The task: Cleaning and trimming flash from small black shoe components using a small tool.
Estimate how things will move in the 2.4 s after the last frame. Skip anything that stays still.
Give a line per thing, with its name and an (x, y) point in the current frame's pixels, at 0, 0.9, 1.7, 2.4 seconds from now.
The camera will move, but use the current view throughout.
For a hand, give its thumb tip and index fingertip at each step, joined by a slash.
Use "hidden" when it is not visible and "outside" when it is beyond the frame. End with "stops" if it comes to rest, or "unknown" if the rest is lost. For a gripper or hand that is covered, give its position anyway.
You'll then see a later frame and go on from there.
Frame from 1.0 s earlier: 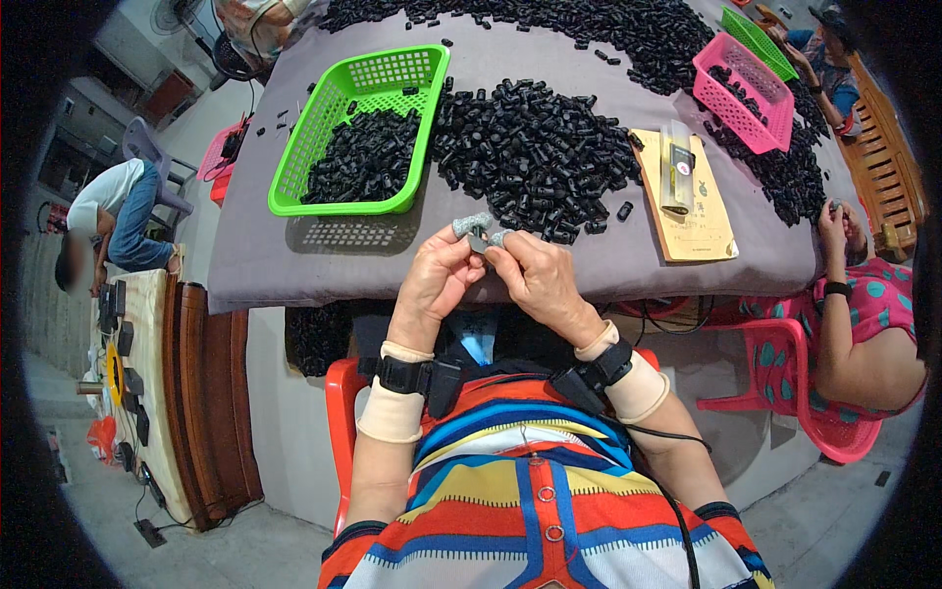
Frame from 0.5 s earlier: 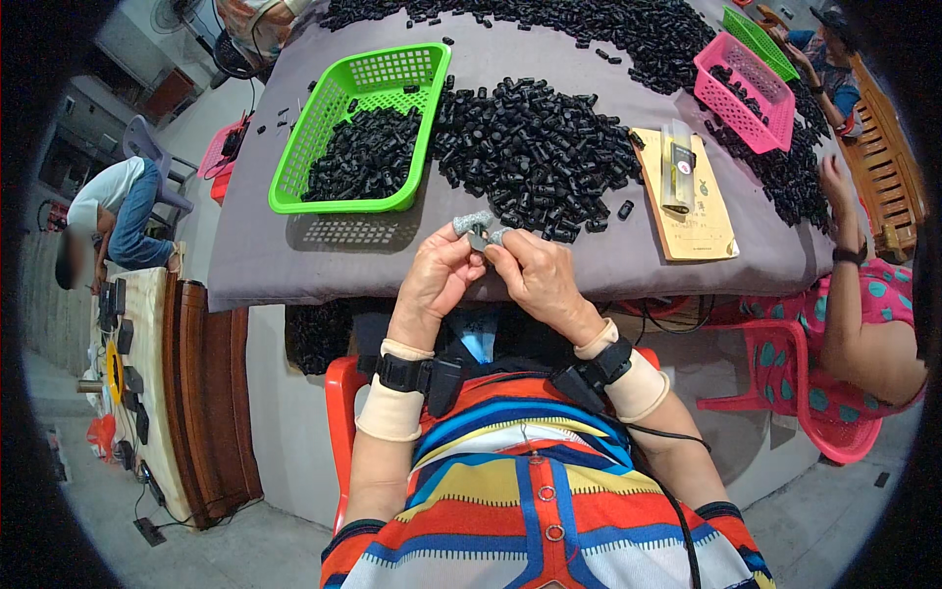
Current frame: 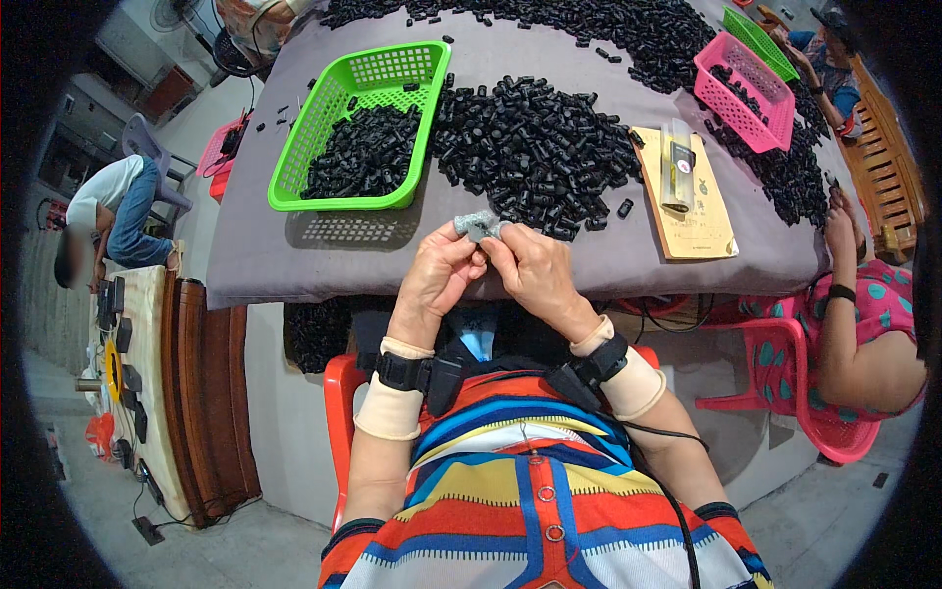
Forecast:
small black shoe component: (480, 231) (478, 233) (512, 233) (522, 231)
small metal trimming tool: (487, 230) hidden (524, 219) (535, 212)
left hand: (474, 231)/(482, 221) (470, 234)/(480, 219) (479, 230)/(481, 207) (511, 233)/(512, 218)

